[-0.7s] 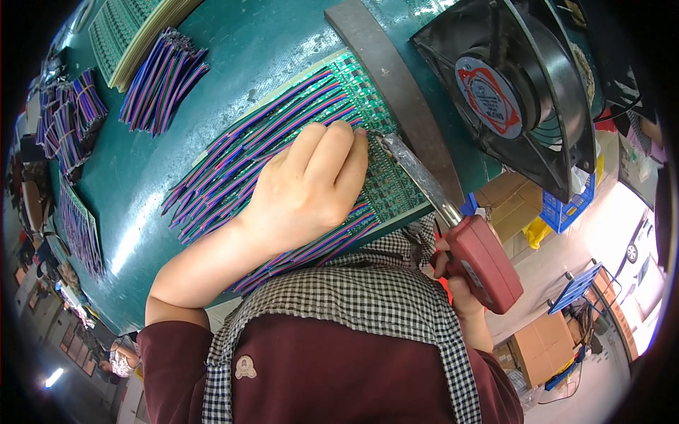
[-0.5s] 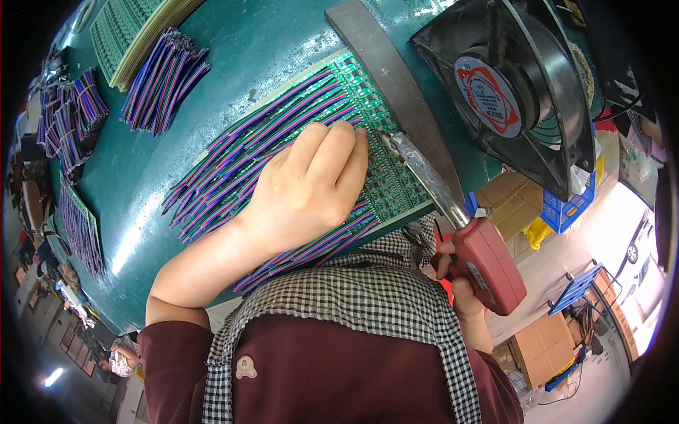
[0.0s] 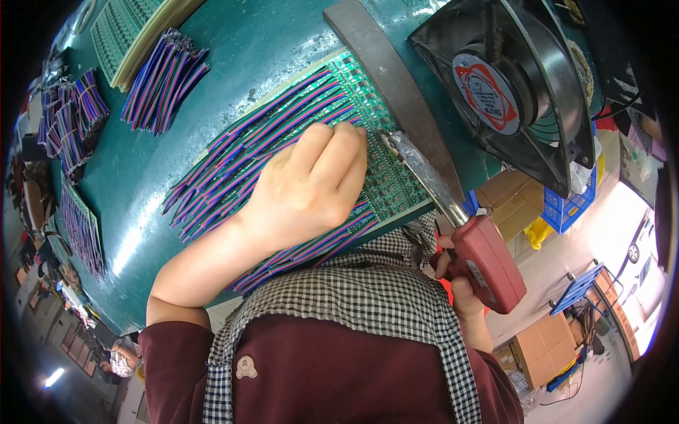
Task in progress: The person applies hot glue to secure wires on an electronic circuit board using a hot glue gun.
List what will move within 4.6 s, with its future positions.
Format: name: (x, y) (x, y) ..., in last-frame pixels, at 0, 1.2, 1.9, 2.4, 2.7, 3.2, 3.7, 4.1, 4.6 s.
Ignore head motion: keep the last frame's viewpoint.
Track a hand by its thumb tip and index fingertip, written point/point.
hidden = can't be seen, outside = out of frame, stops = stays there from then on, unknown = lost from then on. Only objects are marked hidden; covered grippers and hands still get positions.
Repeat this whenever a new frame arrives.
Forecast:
red gun-shaped soldering/glue tool: (473, 240) (463, 229) (587, 297) (618, 201) (645, 309) (615, 309) (572, 306) (490, 247) (478, 241)
left hand: (342, 149)/(348, 137) (338, 154)/(344, 139) (334, 158)/(348, 130) (340, 154)/(351, 125) (274, 107)/(274, 83) (214, 60)/(213, 52) (299, 93)/(307, 64) (348, 164)/(357, 145) (344, 174)/(359, 143)
right hand: (435, 273)/(470, 220) (427, 270)/(461, 215) (557, 328)/(563, 266) (592, 195)/(600, 178) (626, 303)/(648, 280) unknown

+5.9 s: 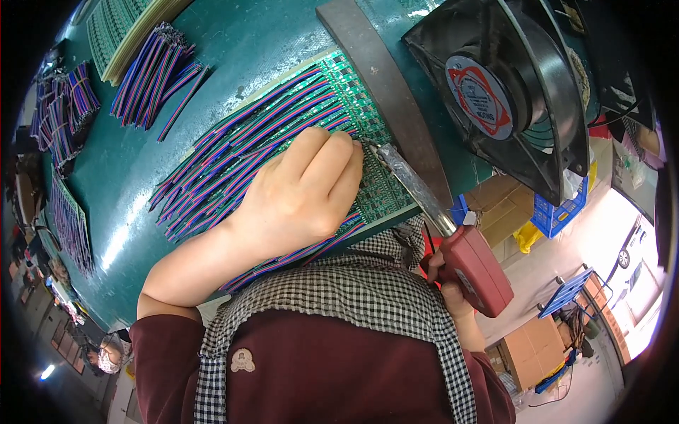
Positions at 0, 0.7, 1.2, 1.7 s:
right hand: (421, 283)/(448, 236) (420, 283)/(447, 235) (423, 273)/(451, 232) (434, 270)/(457, 229)

